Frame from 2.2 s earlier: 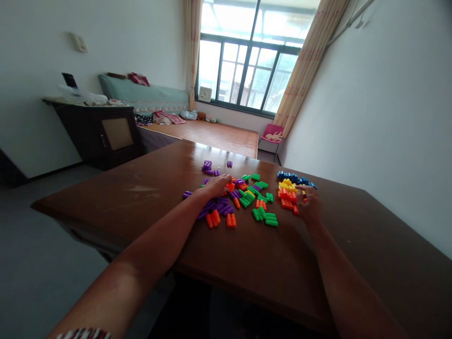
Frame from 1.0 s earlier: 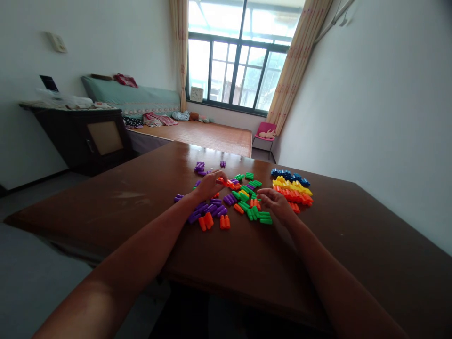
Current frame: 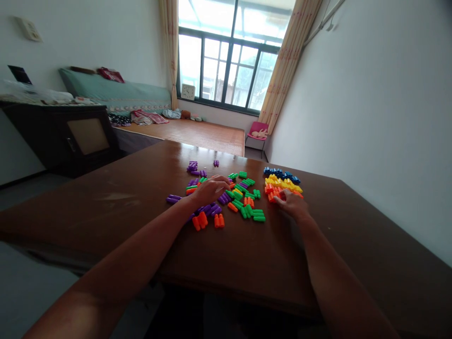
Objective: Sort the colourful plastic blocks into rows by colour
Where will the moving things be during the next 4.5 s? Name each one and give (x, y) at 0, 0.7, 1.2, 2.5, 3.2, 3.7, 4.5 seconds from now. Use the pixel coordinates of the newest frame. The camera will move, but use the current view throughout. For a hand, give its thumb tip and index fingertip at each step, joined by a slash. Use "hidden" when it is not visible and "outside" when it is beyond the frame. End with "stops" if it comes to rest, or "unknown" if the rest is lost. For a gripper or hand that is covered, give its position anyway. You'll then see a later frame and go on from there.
orange block: (275, 195) (285, 200) hidden hidden hidden hidden hidden
orange block: hidden hidden (221, 186) (241, 194) (288, 200) hidden hidden
left hand: (225, 189)/(231, 193) (225, 191)/(229, 194) (219, 185)/(224, 188) (243, 202)/(246, 189) (223, 185)/(228, 183) (224, 185)/(224, 184) (223, 188)/(223, 187)
right hand: (274, 197)/(280, 197) (281, 205)/(281, 199) unknown

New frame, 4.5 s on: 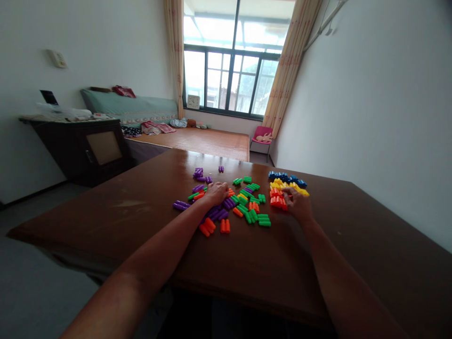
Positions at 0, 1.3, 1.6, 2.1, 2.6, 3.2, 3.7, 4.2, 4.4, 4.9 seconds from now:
orange block: (225, 226) (225, 226) (225, 226) (233, 205) (270, 196) (300, 209) hidden hidden hidden hidden
wide orange block: (207, 227) (207, 227) (207, 227) (207, 227) (207, 227) (207, 227) (206, 228) (244, 205) (244, 209) (306, 208)
left hand: (228, 193)/(228, 193) (227, 189)/(229, 184) (230, 218)/(235, 212) (234, 213)/(239, 205) (240, 210)/(246, 200) (218, 225)/(228, 216) (210, 234)/(218, 228) (244, 204)/(246, 203) (245, 206)/(247, 205) (234, 193)/(237, 195)
right hand: (285, 195)/(282, 191) (302, 205)/(303, 207) (301, 204)/(303, 208) (277, 195)/(276, 197) (275, 199)/(275, 198) (298, 201)/(302, 205) (295, 196)/(297, 198) (251, 206)/(247, 206) (249, 208)/(248, 205) (308, 204)/(315, 210)

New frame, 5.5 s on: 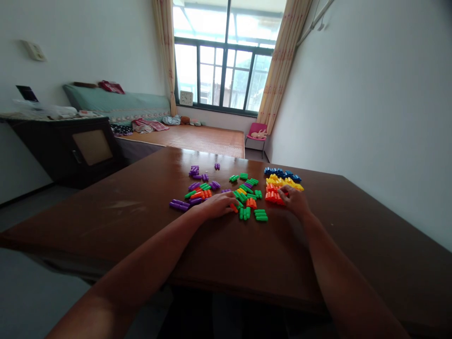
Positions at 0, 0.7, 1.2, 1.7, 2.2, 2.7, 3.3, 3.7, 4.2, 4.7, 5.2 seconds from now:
orange block: (251, 203) (288, 189) (305, 195) hidden hidden hidden hidden hidden hidden hidden hidden
narrow orange block: (234, 207) (234, 208) (234, 205) (244, 200) (285, 192) hidden hidden hidden hidden hidden hidden
orange block: (207, 194) (207, 194) (207, 194) (207, 194) (207, 194) (207, 195) (222, 194) (235, 194) (249, 191) (294, 192) hidden
left hand: (234, 211)/(239, 207) (234, 210)/(238, 206) (231, 207)/(233, 204) (242, 205)/(241, 200) (223, 181)/(224, 181) (206, 192)/(211, 190) (209, 187)/(214, 187) (236, 187)/(238, 186) (240, 193)/(242, 190) (232, 188)/(235, 187) (196, 174)/(199, 173)
right hand: (279, 192)/(280, 194) (279, 191)/(282, 190) (296, 192)/(301, 195) (244, 204)/(244, 200) (279, 192)/(281, 190) (280, 188)/(281, 190) (272, 190)/(271, 191) (243, 203)/(242, 198) (257, 193)/(255, 189) (289, 191)/(291, 190) (289, 188)/(288, 186)

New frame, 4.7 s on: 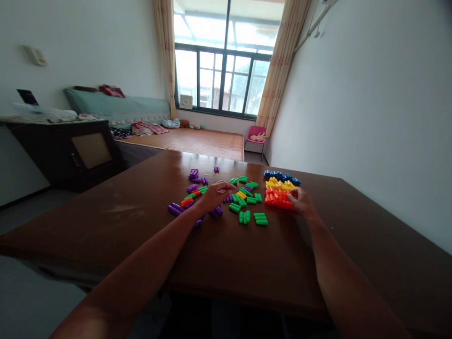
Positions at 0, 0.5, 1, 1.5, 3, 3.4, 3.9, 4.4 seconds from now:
orange block: (187, 202) (187, 202) (200, 196) (212, 189) (295, 199) hidden hidden hidden
orange block: hidden hidden hidden hidden (184, 202) (184, 202) (191, 206) (196, 205)
left hand: (231, 192)/(234, 190) (195, 177)/(198, 177) (198, 195)/(196, 190) (217, 194)/(219, 189) (221, 185)/(225, 184) (188, 193)/(187, 193) (195, 206)/(196, 199) (197, 208)/(199, 207)
right hand: (289, 194)/(291, 193) (288, 191)/(288, 189) (281, 194)/(278, 191) (276, 194)/(272, 192) (293, 194)/(291, 194) (291, 189)/(291, 189) (283, 191)/(282, 191) (272, 193)/(271, 193)

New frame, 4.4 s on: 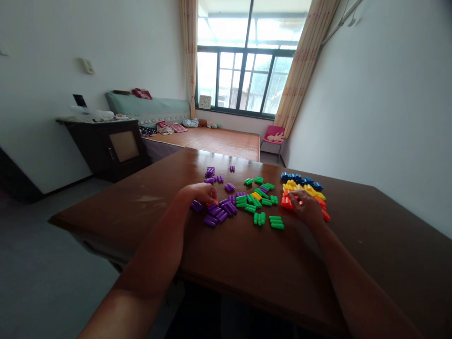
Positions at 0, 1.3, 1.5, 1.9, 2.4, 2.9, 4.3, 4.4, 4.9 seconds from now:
orange block: (212, 201) (310, 190) (329, 201) (323, 202) hidden hidden hidden hidden hidden
purple block: hidden hidden hidden hidden hidden (221, 187) (263, 197) (275, 192) (338, 204)
left hand: (213, 204)/(215, 203) (250, 202)/(252, 199) (249, 203)/(252, 200) (242, 192)/(244, 190) (237, 204)/(243, 199) (225, 188)/(228, 186) (255, 203)/(255, 198) (252, 199)/(252, 196) (244, 209)/(246, 207)
right hand: (290, 196)/(289, 195) (311, 192)/(311, 191) (326, 198)/(327, 199) (321, 197)/(322, 200) (307, 195)/(305, 195) (304, 196)/(303, 195) (265, 201)/(262, 195) (276, 195)/(273, 188) (340, 203)/(343, 202)

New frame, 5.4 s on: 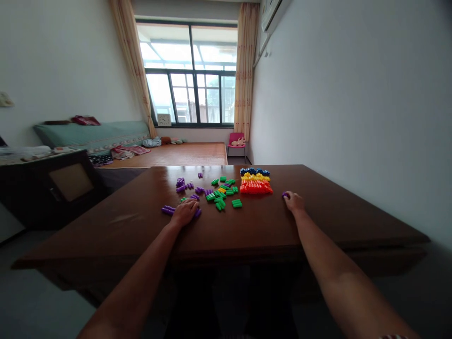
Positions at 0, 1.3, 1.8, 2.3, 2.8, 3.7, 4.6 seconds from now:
purple block: (285, 195) hidden (243, 200) stops
purple block: hidden (196, 214) (196, 214) (203, 216) (251, 200) stops
purple block: hidden hidden hidden (189, 208) (216, 196) (235, 197) (241, 200)
left hand: (198, 204)/(200, 206) (190, 199)/(193, 201) (182, 198)/(188, 200) (191, 208)/(190, 204) (221, 199)/(222, 195) (233, 197)/(234, 193) (237, 204)/(240, 198)
right hand: (286, 196)/(286, 194) (239, 210)/(233, 207) (212, 201)/(209, 198) (202, 221)/(198, 218) (251, 204)/(250, 199) stops

